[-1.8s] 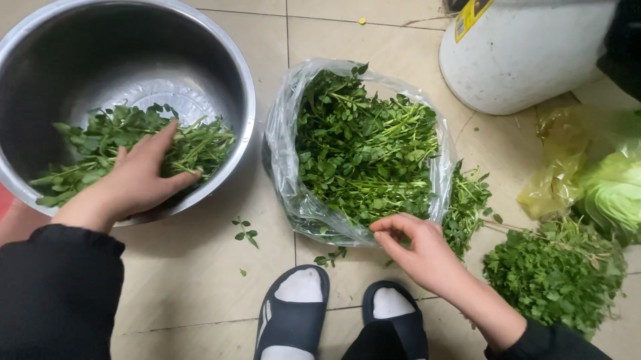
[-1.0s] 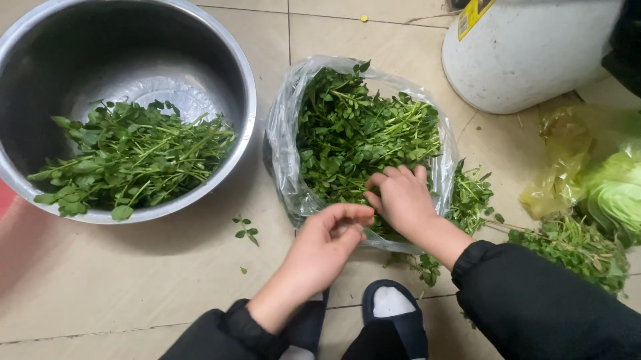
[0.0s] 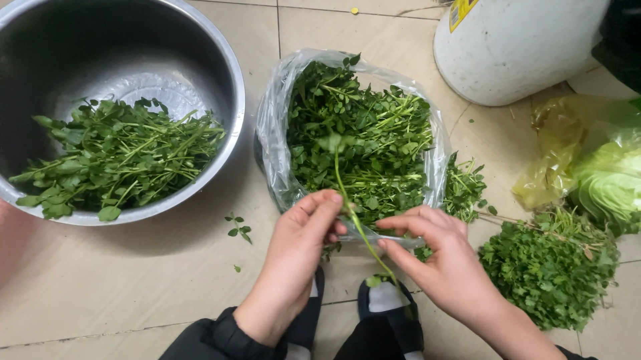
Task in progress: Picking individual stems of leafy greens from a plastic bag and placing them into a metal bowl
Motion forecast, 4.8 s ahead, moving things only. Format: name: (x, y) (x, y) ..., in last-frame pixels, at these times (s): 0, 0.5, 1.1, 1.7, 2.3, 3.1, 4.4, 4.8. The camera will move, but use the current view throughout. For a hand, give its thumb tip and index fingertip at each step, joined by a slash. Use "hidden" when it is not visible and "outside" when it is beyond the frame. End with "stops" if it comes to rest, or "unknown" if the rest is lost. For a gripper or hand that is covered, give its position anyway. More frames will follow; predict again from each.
thin leafy green sprig: (356, 220) (349, 226) (347, 207) (339, 199) (343, 233) hidden (250, 264) (277, 265)
leafy green stem with pale base: hidden hidden hidden hidden hidden (381, 182) (381, 203) (365, 214)
left hand: (339, 201)/(345, 202) (329, 198)/(328, 190) (322, 200)/(313, 187) (378, 239)/(378, 228) (360, 227)/(364, 222) (282, 180)/(297, 166) (360, 227)/(364, 209) (385, 242)/(395, 218)
right hand: (381, 248)/(377, 228) (403, 234)/(366, 259) (392, 252)/(382, 252) (394, 246)/(387, 249) (384, 256)/(375, 253) (412, 176)/(414, 173) (462, 226)/(445, 223) (465, 254)/(441, 253)

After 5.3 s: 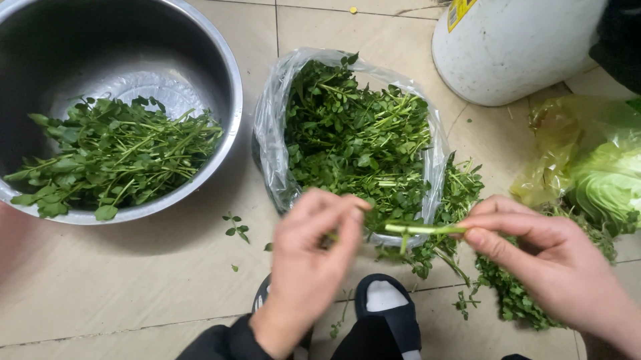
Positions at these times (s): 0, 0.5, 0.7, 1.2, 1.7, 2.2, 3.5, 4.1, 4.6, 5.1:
thin leafy green sprig: (272, 248) (260, 198) (256, 217) (307, 265) (313, 292) (15, 250) hidden hidden hidden hidden
leafy green stem with pale base: (367, 215) (288, 172) (290, 199) (330, 278) (323, 296) (19, 210) (118, 177) (118, 177) (118, 177) hidden
forked leafy green stem: hidden hidden hidden hidden hidden hidden (380, 185) (372, 193) (329, 202) (302, 208)
left hand: (359, 218)/(368, 207) (214, 155)/(239, 149) (210, 147)/(239, 142) (293, 178)/(308, 176) (341, 206)/(355, 210) (164, 134)/(143, 133) (349, 232)/(354, 199) (378, 243)/(376, 239) (388, 238)/(389, 228) (397, 245)/(391, 245)
right hand: (469, 243)/(446, 232) (408, 251)/(398, 238) (379, 193)/(378, 194) (374, 178)/(371, 189) (347, 255)/(346, 247) (373, 237)/(366, 235) (415, 191)/(420, 191) (493, 196)/(481, 210) (440, 229)/(425, 245) (413, 236)/(404, 260)

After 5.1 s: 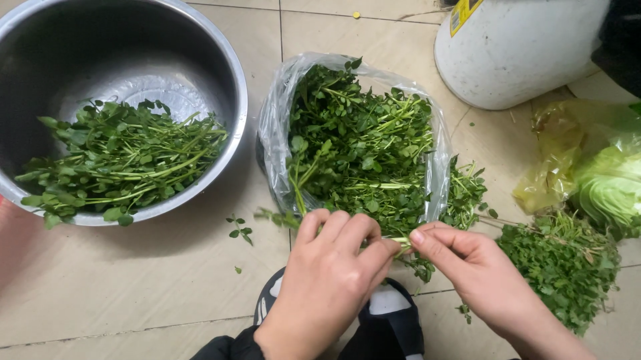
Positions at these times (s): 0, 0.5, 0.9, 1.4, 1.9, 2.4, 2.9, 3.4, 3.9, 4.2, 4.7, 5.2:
forked leafy green stem: (306, 208) (303, 211) (313, 209) (322, 204) (347, 200) (328, 205) (326, 214) (341, 190) (275, 237) (273, 304) (292, 312) (295, 315)
left hand: (399, 246)/(393, 245) (381, 243)/(370, 257) (383, 243)/(372, 248) (373, 246)/(369, 245) (315, 197)/(313, 195) (369, 240)/(365, 229) (377, 245)/(373, 242) (318, 187)/(326, 175) (203, 143)/(232, 142) (265, 167)/(289, 157) (317, 194)/(333, 194) (332, 205)/(345, 203)
right hand: (415, 238)/(406, 261) (401, 242)/(386, 252) (399, 238)/(389, 259) (392, 246)/(379, 254) (443, 218)/(431, 216) (442, 226)/(431, 214) (451, 230)/(437, 215) (468, 227)/(450, 215) (483, 210)/(483, 215) (432, 197)/(430, 187) (415, 191)/(415, 187) (414, 193)/(420, 185)

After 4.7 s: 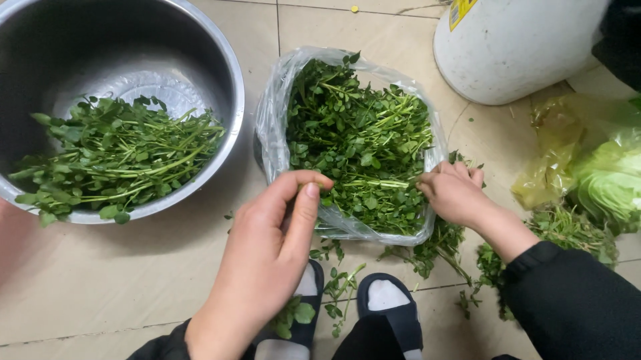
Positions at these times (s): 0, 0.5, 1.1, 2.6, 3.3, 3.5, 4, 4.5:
forked leafy green stem: (290, 312) (293, 315) (292, 315) (250, 266) (256, 278) (268, 276) (287, 197) (258, 233)
long branching leafy green stem: (379, 183) (379, 180) (376, 184) (336, 195) (327, 195) (326, 194) (330, 195) (314, 196)
left hand: (316, 191)/(332, 191) (330, 203)/(344, 201) (330, 206)/(343, 204) (361, 243)/(356, 228) (368, 255)/(361, 244) (361, 246)/(366, 241) (255, 181)/(271, 170) (336, 251)/(350, 223)
right hand: (414, 187)/(415, 184) (414, 190)/(420, 182) (439, 189)/(433, 190) (392, 235)/(381, 236) (380, 244)/(374, 240) (379, 242)/(373, 239) (384, 240)/(378, 252) (378, 246)/(372, 251)

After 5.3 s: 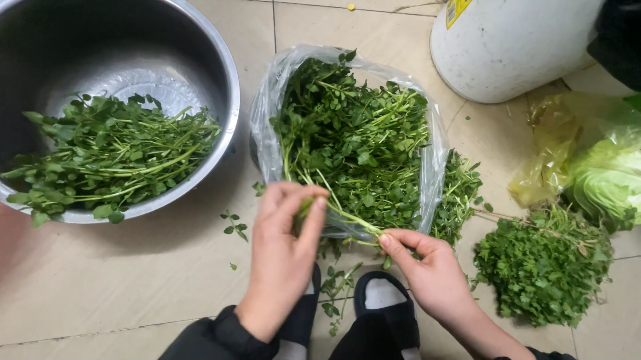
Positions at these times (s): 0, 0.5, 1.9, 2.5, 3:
forked leafy green stem: (262, 192) (204, 139) hidden (282, 269) (238, 255)
long branching leafy green stem: (322, 195) (325, 195) (307, 167) (289, 254) (240, 245)
left hand: (322, 208)/(326, 193) (143, 169)/(156, 153) (327, 208)/(340, 186) (268, 179)/(292, 156) (357, 228)/(353, 223)
right hand: (383, 240)/(375, 240) (387, 238)/(379, 237) (412, 230)/(405, 220) (474, 199)/(482, 181) (408, 193)/(403, 172)

